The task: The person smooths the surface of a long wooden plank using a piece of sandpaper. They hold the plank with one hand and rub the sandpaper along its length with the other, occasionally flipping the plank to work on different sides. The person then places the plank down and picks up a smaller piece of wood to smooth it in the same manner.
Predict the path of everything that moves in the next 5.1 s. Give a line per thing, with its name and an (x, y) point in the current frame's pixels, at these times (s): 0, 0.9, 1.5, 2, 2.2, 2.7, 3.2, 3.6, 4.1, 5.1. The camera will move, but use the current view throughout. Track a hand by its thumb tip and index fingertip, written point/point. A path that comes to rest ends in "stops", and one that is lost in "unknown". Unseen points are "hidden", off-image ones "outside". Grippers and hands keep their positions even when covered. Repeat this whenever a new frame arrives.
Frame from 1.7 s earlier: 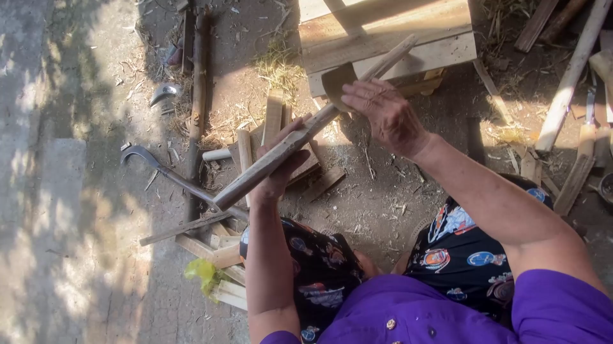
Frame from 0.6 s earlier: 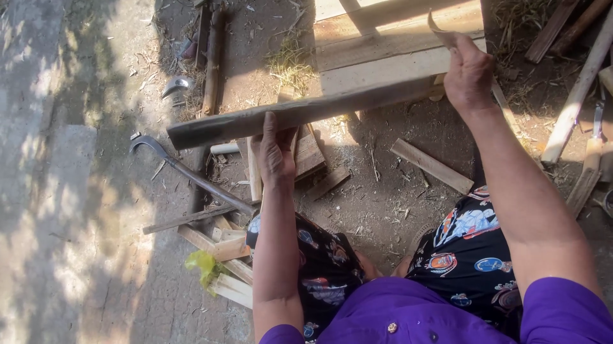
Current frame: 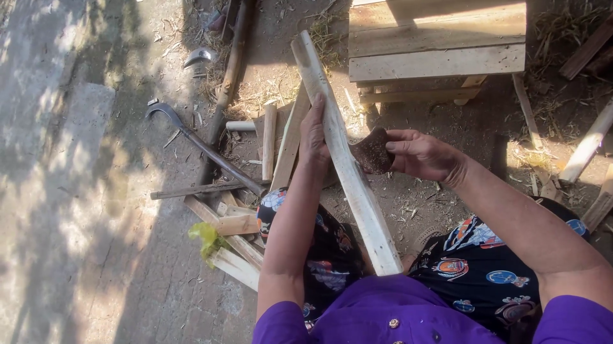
piece of sandpaper: (374, 153) (419, 93) (461, 56) (399, 64) (424, 36) (430, 24) (408, 50) (367, 87) (403, 41) (392, 73)
long pale wooden plank with a wavy edge: (343, 156) (429, 90) (400, 102) (378, 123) (379, 128) (384, 133) (373, 142) (366, 143) (379, 145) (371, 144)
left hand: (320, 97)/(325, 105) (411, 184)/(384, 135) (372, 182)/(381, 148) (346, 207)/(356, 172) (351, 213)/(356, 176) (354, 227)/(355, 186) (339, 221)/(363, 200) (327, 205)/(352, 199) (355, 225)/(362, 205) (336, 213)/(349, 204)
right hand: (386, 144)/(371, 136) (426, 93)/(420, 88) (468, 65)/(465, 60) (412, 80)/(399, 85) (437, 59)/(419, 51) (438, 44)/(426, 38) (422, 67)/(406, 60) (392, 100)/(371, 102) (407, 57)/(399, 56) (415, 91)/(394, 87)

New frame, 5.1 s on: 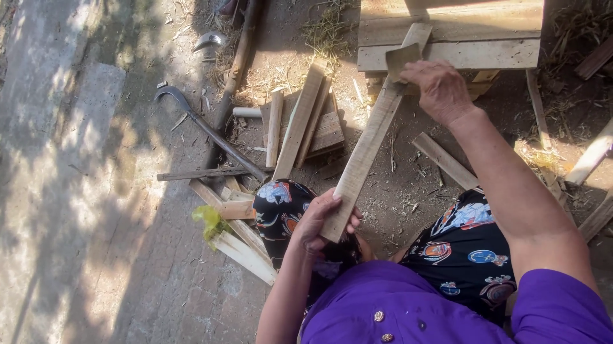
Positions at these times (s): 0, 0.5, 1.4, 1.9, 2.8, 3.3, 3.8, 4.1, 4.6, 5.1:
piece of sandpaper: (402, 62) (335, 158) (405, 28) (395, 51) (374, 113) (424, 29) (387, 98) (328, 210) (413, 44) (407, 68)
long pale wooden plank with a wavy edge: (376, 131) (367, 121) (367, 124) (371, 124) (371, 131) (376, 128) (370, 133) (380, 127) (375, 130) (373, 131)
left hand: (338, 196)/(350, 189) (322, 188)/(336, 177) (329, 191)/(342, 174) (330, 191)/(334, 175) (334, 192)/(341, 172) (342, 208)/(340, 176) (327, 188)/(338, 174) (305, 174)/(339, 173) (313, 180)/(341, 174) (319, 179)/(343, 173)
right hand: (424, 81)/(403, 76) (367, 161)/(344, 168) (415, 49)/(403, 39) (404, 66)/(395, 72) (391, 127)/(370, 124) (437, 43)/(416, 40) (402, 113)/(384, 109) (353, 221)/(330, 220) (417, 61)/(409, 60) (412, 83)/(402, 88)

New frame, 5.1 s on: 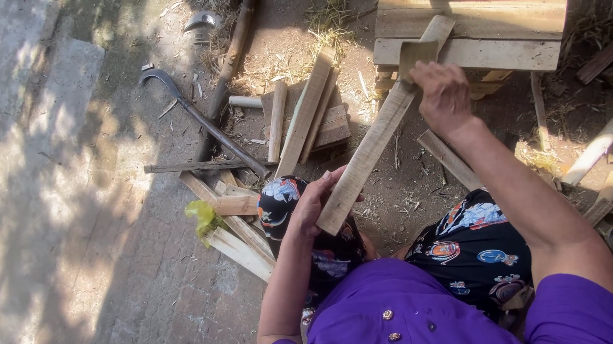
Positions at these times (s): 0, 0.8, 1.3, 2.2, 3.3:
piece of sandpaper: (418, 60) (396, 81) (440, 13) (380, 119) (348, 186)
left hand: (329, 174)/(351, 167) (314, 168)/(346, 167) (337, 180)/(348, 164) (325, 167)/(348, 164) (324, 168)/(344, 164)
right hand: (422, 76)/(411, 80) (412, 97)/(396, 92) (438, 30)/(435, 24) (405, 135)/(384, 128) (376, 203)/(353, 196)

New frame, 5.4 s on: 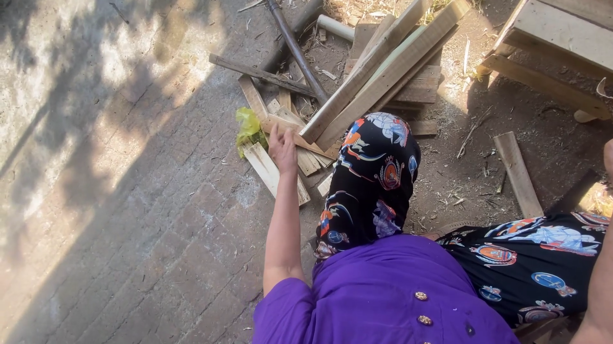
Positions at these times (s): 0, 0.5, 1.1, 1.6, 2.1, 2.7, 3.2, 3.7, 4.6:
piece of sandpaper: hidden hidden outside outside outside (542, 85) (473, 123) (406, 162) (559, 109)
flat wooden plank with nail holes: (272, 140) (273, 138) (256, 139) (559, 116) (578, 132) (561, 108) (551, 111) (552, 106) (536, 119)
left hand: (293, 131)/(280, 124) (300, 181)/(288, 179) (292, 196)/(289, 187) (440, 202)/(443, 185) (447, 162)/(466, 158) (403, 128)/(441, 136) (390, 119)/(432, 135) (384, 113)/(431, 128) (391, 120)/(432, 129)

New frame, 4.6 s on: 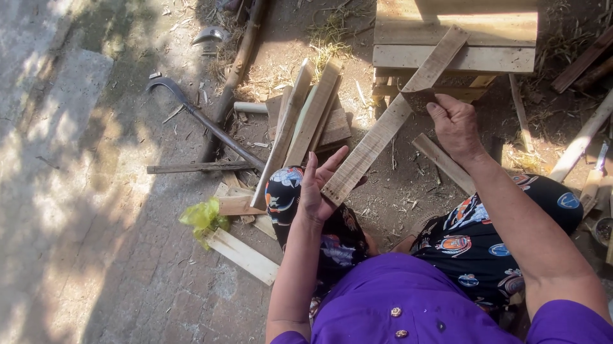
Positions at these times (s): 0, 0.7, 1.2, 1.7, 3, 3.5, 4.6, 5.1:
piece of sandpaper: (420, 99) (387, 118) (430, 51) (462, 23) (428, 45) (357, 136) (445, 45) (459, 36)
left hand: (305, 153)/(344, 147) (306, 155)/(343, 149) (307, 156)/(344, 151) (313, 155)/(346, 150) (309, 155)/(341, 148) (299, 159)/(333, 153) (301, 151)/(339, 144) (305, 151)/(339, 143)
right hand: (428, 105)/(421, 101) (397, 133)/(386, 129) (427, 66)/(425, 73) (458, 34)/(452, 38) (438, 49)/(438, 58) (377, 146)/(369, 151) (449, 63)/(439, 66) (450, 48)/(448, 58)

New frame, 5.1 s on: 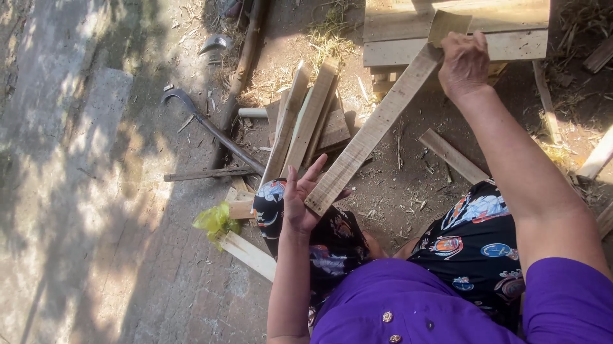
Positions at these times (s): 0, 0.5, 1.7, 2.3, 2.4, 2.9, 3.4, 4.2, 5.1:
piece of sandpaper: (448, 27) (426, 30) (373, 100) (340, 145) (355, 123) (350, 132) (388, 77) (331, 166) (365, 134)
flat wooden plank with nail holes: (385, 115) (388, 110) (384, 113) (397, 105) (400, 103) (396, 102) (388, 109) (395, 105) (390, 107)
left hand: (289, 166)/(325, 154) (292, 166)/(327, 155) (297, 164)/(335, 159) (345, 199)/(338, 164) (346, 199)/(340, 165) (335, 191)/(339, 162) (325, 181)/(345, 160) (329, 181)/(338, 172) (329, 170)/(345, 160)
right hand: (440, 41)/(439, 52) (430, 48)/(429, 49) (384, 109)/(377, 116) (364, 151)/(351, 151) (378, 130)/(366, 130) (388, 126)/(366, 132) (400, 96)/(390, 92) (349, 183)/(337, 180) (388, 145)/(370, 142)

